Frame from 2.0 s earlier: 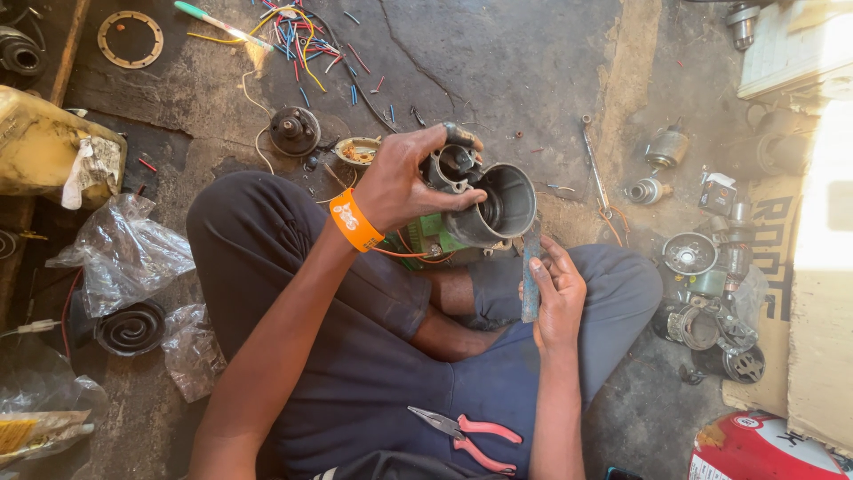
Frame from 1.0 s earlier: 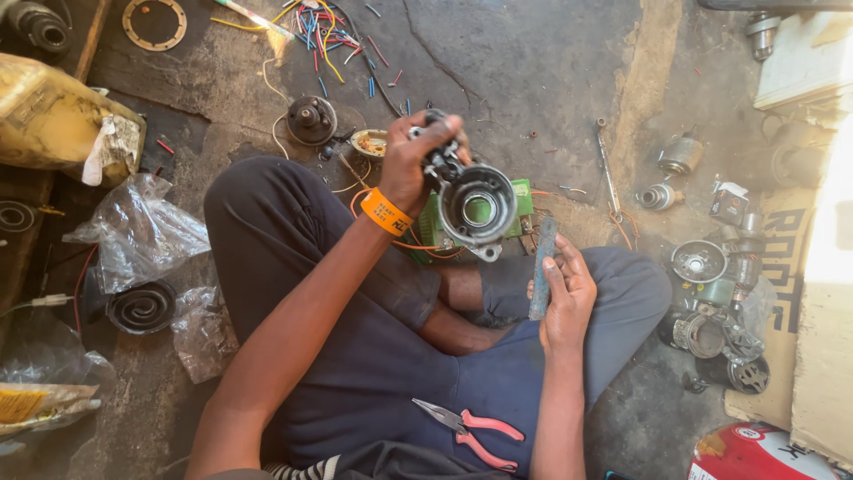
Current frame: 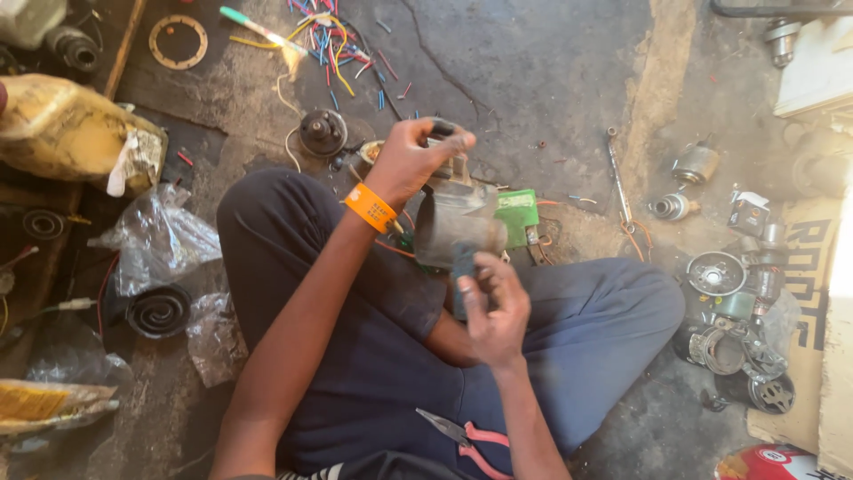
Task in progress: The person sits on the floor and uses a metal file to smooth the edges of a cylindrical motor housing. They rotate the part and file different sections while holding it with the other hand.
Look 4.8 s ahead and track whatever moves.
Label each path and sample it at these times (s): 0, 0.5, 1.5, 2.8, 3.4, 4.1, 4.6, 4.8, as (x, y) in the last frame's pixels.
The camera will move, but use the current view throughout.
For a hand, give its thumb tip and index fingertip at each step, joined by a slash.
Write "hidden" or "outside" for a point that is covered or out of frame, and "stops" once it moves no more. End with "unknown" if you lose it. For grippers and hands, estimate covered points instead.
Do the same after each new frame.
gray metal motor housing: (456, 213) (442, 209) (489, 218) (491, 185) (497, 182) stops
flat blue-gray metal file: (464, 281) (453, 285) (523, 265) (535, 248) (529, 227) (556, 242) (533, 252) (547, 256)
left hand: (468, 139)/(462, 145) (461, 146)/(467, 143) (492, 263)/(485, 173) (506, 192)/(476, 146) (494, 153)/(489, 131) (482, 128)/(478, 154) (487, 136)/(490, 152) (488, 140)/(494, 145)
right hand: (463, 279)/(474, 257) (455, 284)/(461, 266) (515, 252)/(520, 239) (536, 238)/(537, 225) (538, 217)/(541, 200) (543, 220)/(543, 200) (509, 228)/(521, 204) (528, 229)/(522, 210)

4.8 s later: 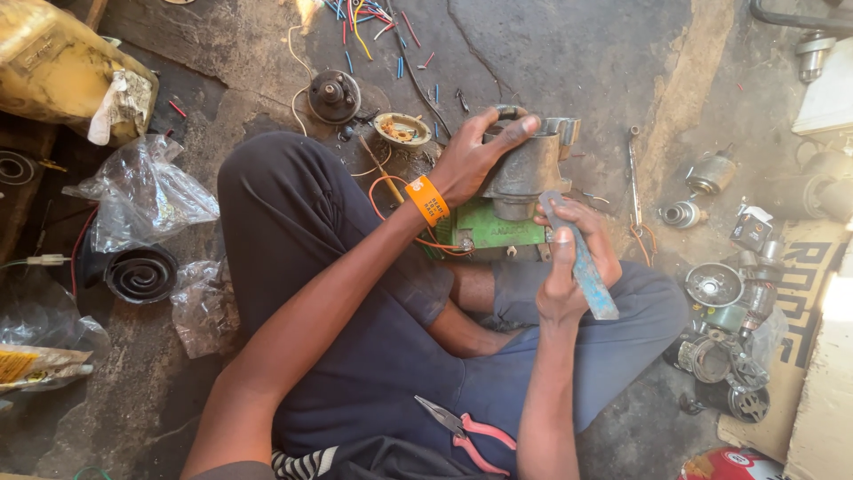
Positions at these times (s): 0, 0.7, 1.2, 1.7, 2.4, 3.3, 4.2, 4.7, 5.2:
left hand: (528, 124)/(526, 129) (536, 136)/(525, 124) (537, 136)/(521, 116) (538, 139)/(522, 118) (541, 149)/(524, 114) (538, 154)/(521, 107) (536, 152)/(522, 104) stops
right hand: (563, 225)/(557, 204) (571, 217)/(567, 199) (571, 215)/(580, 196) (547, 217)/(553, 206) (546, 214)/(552, 201) (545, 215)/(554, 202) (539, 213)/(547, 200) (540, 212)/(546, 199) (545, 207)/(552, 196)

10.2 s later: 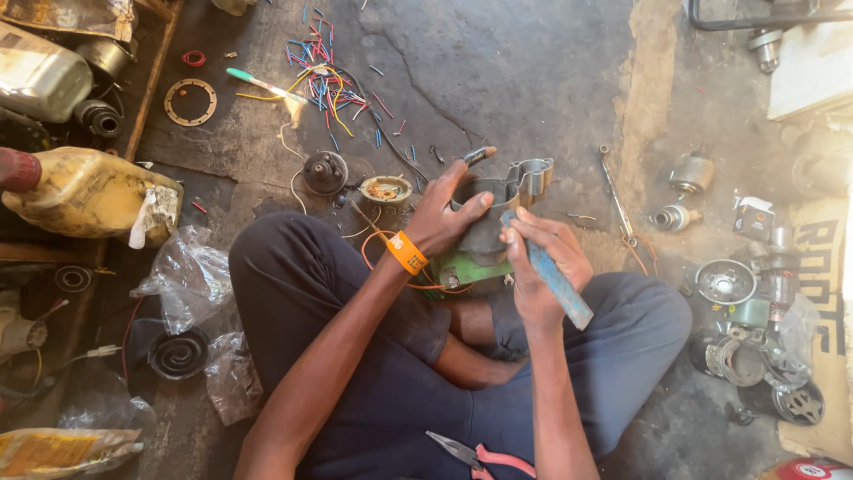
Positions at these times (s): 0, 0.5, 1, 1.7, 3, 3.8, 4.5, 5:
flat blue-gray metal file: (546, 269) (547, 287) (552, 273) (557, 281) (539, 277) (543, 285) (547, 284) (553, 284)
left hand: (489, 201)/(486, 155) (490, 206)/(484, 159) (491, 205)/(487, 161) (500, 215)/(496, 161) (502, 208)/(497, 162) stops

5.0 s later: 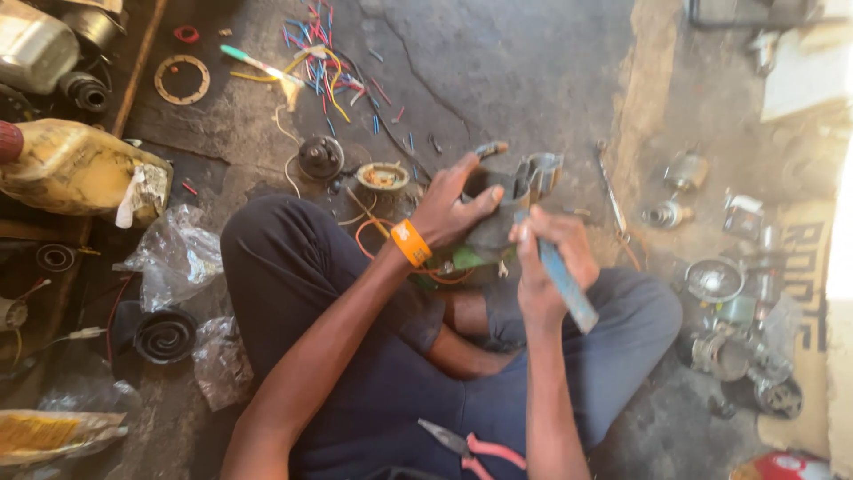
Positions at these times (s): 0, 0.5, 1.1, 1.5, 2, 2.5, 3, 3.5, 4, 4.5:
gray metal motor housing: (507, 200) (509, 202) (508, 202) (506, 201) (507, 200) (508, 204) (506, 205) (502, 213) (521, 239) (549, 304)
flat blue-gray metal file: (556, 272) (559, 274) (558, 264) (553, 275) (551, 273) (552, 272) (556, 276) (587, 267) (631, 311) (693, 403)
left hand: (501, 194)/(500, 147) (503, 198)/(500, 149) (503, 196)/(498, 148) (504, 190)/(498, 141) (501, 195)/(498, 146) (501, 193)/(488, 136) (499, 195)/(490, 137) (488, 195)/(484, 151) (500, 212)/(503, 154) (526, 291)/(526, 201)
right hand: (525, 233)/(528, 224) (527, 230)/(530, 223) (526, 233)/(529, 225) (520, 228)/(526, 226) (519, 232)/(526, 223) (519, 229)/(523, 219) (525, 230)/(528, 221) (557, 237)/(564, 222) (603, 291)/(607, 268) (673, 393)/(667, 363)

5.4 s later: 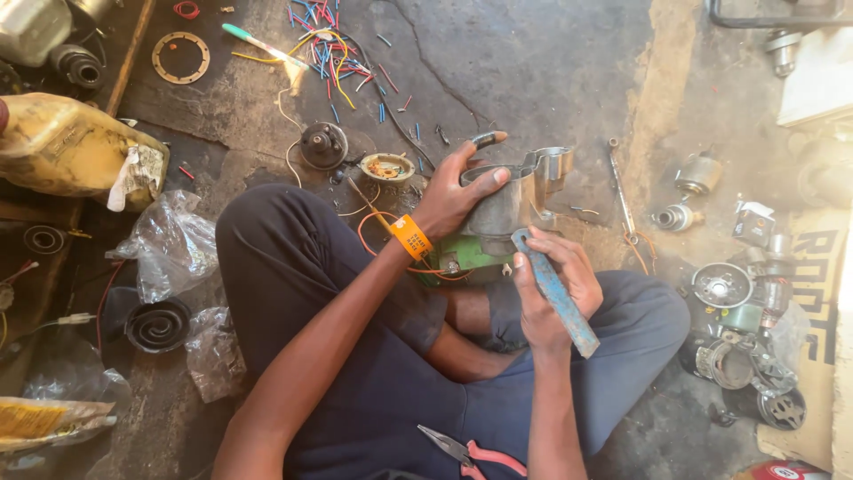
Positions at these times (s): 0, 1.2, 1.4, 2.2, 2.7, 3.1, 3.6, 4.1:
left hand: (504, 177)/(503, 139) (510, 206)/(510, 147) (508, 206)/(509, 146) (511, 206)/(510, 146) (507, 203)/(506, 145) (509, 203)/(508, 153) stops

